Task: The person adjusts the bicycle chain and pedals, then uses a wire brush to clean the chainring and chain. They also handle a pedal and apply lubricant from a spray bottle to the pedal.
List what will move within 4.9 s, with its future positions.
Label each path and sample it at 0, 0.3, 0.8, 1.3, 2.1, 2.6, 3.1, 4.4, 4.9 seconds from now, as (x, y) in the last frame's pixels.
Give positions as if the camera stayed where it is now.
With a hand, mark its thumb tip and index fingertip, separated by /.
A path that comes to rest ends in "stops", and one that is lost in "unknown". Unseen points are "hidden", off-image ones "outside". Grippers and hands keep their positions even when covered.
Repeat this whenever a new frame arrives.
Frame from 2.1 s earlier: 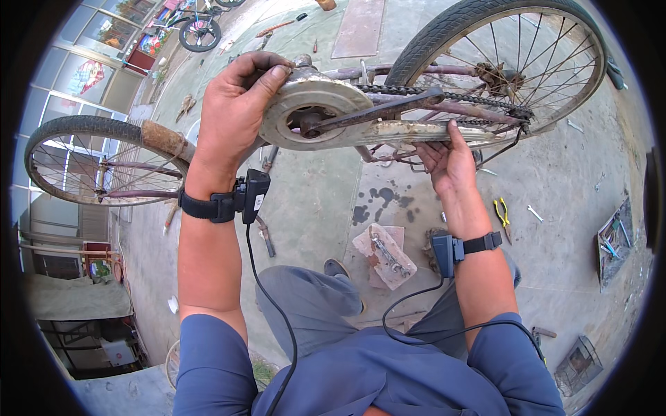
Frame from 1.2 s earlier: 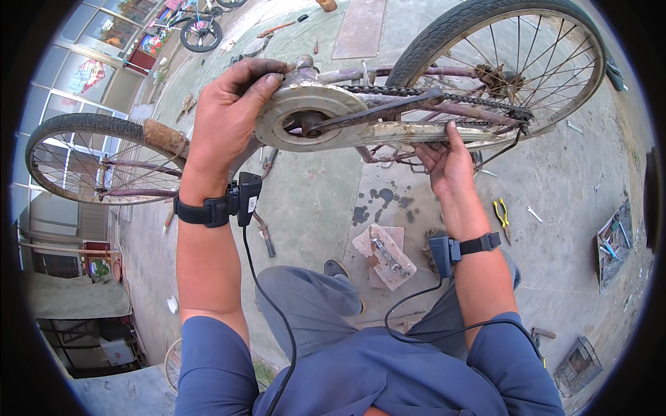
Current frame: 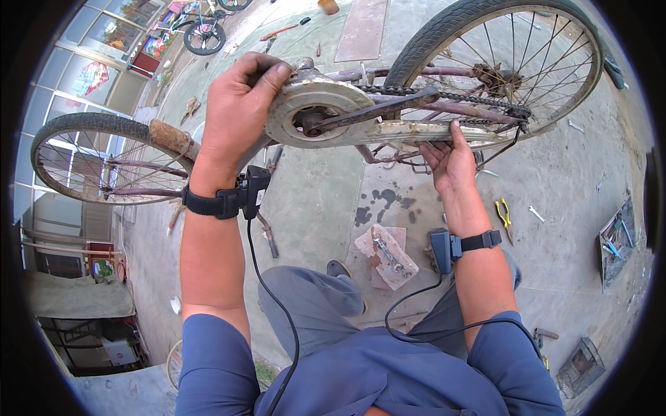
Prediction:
left hand: (283, 71)/(288, 68) (268, 65)/(274, 64) (270, 77)/(276, 68) (285, 78)/(292, 67) (290, 76)/(291, 71) stops

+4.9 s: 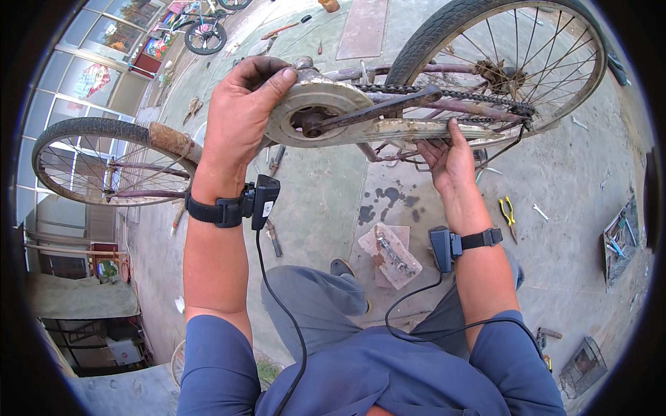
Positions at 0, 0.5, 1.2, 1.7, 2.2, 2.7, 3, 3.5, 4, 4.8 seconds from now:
silver metal chain guard: (353, 130) (352, 130) (353, 130) (353, 128) (355, 126) (350, 129) (341, 124) stops
left hand: (289, 73)/(289, 67) (289, 72)/(293, 65) (292, 68)/(295, 64) (277, 75)/(279, 69) (257, 71)/(259, 66) (256, 66)/(255, 62) (224, 57)/(231, 54) (330, 175)/(332, 163) (407, 160)/(408, 154) (416, 146)/(420, 143)
right hand: (452, 118)/(436, 122) (453, 118)/(436, 122) (447, 118)/(428, 125) (447, 118)/(428, 122) (445, 116)/(425, 121) (441, 116)/(423, 123) (443, 118)/(425, 124) (451, 120)/(432, 125) (442, 123)/(432, 130) (427, 147)/(425, 141)

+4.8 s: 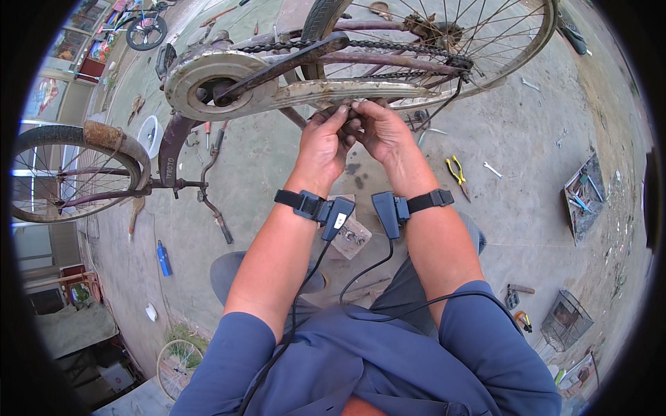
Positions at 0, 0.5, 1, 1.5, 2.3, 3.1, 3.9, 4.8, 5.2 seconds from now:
left hand: (342, 106)/(347, 103) (320, 106)/(319, 108) (295, 98)/(298, 91) (289, 96)/(294, 90) (283, 97)/(289, 91) (283, 99)/(290, 91) (279, 92)/(292, 87) (289, 76)/(297, 79) (289, 75)/(298, 79)
right hand: (355, 106)/(354, 102) (356, 103)/(361, 96) (358, 106)/(361, 96) (417, 97)/(414, 94) (424, 86)/(424, 84) (425, 81)/(425, 79) stops

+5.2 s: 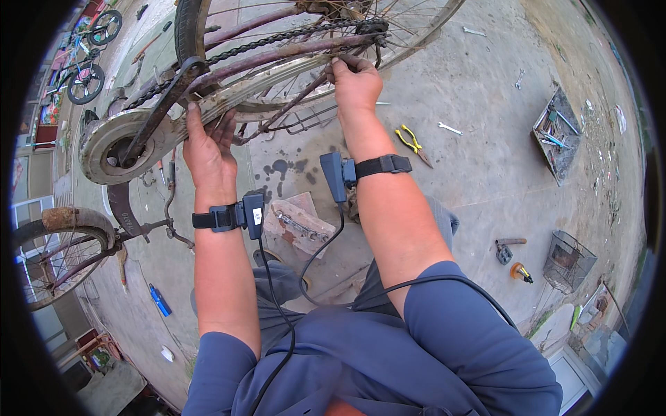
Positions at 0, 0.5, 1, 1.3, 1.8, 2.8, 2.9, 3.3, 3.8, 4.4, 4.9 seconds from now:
left hand: (191, 105)/(205, 103) (191, 106)/(206, 103) (192, 105)/(205, 102) (192, 105)/(204, 102) (193, 105)/(204, 102) (193, 106)/(205, 102) (193, 106)/(205, 101) (192, 105)/(205, 102) (192, 105)/(204, 102) (208, 119)/(221, 119) (239, 196)/(239, 192)
right hand: (336, 58)/(337, 58) (333, 59)/(335, 58) (333, 59)/(336, 58) (333, 57)/(335, 57) (337, 55)/(333, 62) (342, 54)/(330, 62) (342, 52)/(330, 61) (341, 55)/(328, 62) (339, 53)/(326, 61) (351, 52)/(335, 64) (563, 51)/(540, 49)

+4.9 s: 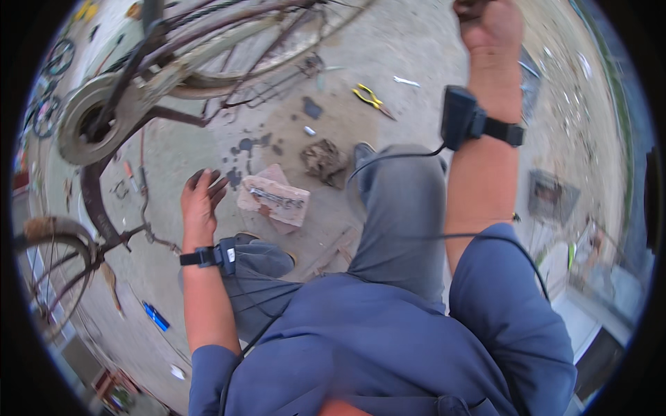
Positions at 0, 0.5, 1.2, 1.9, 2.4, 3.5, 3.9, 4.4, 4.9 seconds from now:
small metal bolt with nut: hidden (466, 155) (414, 214) (416, 214) (419, 203) hidden hidden hidden hidden
left hand: (207, 170)/(208, 169) (243, 180)/(240, 182) (290, 192)/(280, 190) (288, 198)/(278, 197) (287, 201)/(279, 198) (154, 228)/(156, 221) (149, 238)/(149, 229) (199, 202)/(201, 195) (267, 210)/(265, 209)
right hand: outside (466, 151)/(463, 158) (415, 212)/(413, 216) (416, 211)/(414, 215) (419, 201)/(417, 203) (431, 60)/(420, 48) (338, 130)/(335, 107) (327, 130)/(328, 124) (314, 153)/(318, 154)

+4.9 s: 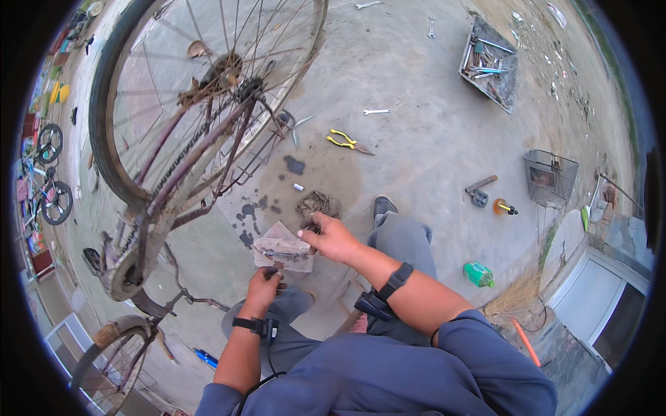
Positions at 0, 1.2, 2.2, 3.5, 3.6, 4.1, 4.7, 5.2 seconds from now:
small metal bolt with nut: hidden (524, 118) (412, 20) outside outside hidden hidden hidden
left hand: (278, 274)/(277, 270) (286, 189)/(281, 195) (404, 198)/(400, 211) (371, 130)/(365, 142) (376, 69)/(370, 82) unknown
right hand: (299, 233)/(304, 228) (526, 112)/(521, 121) (410, 17)/(415, 23) outside/(373, 0) outside unknown

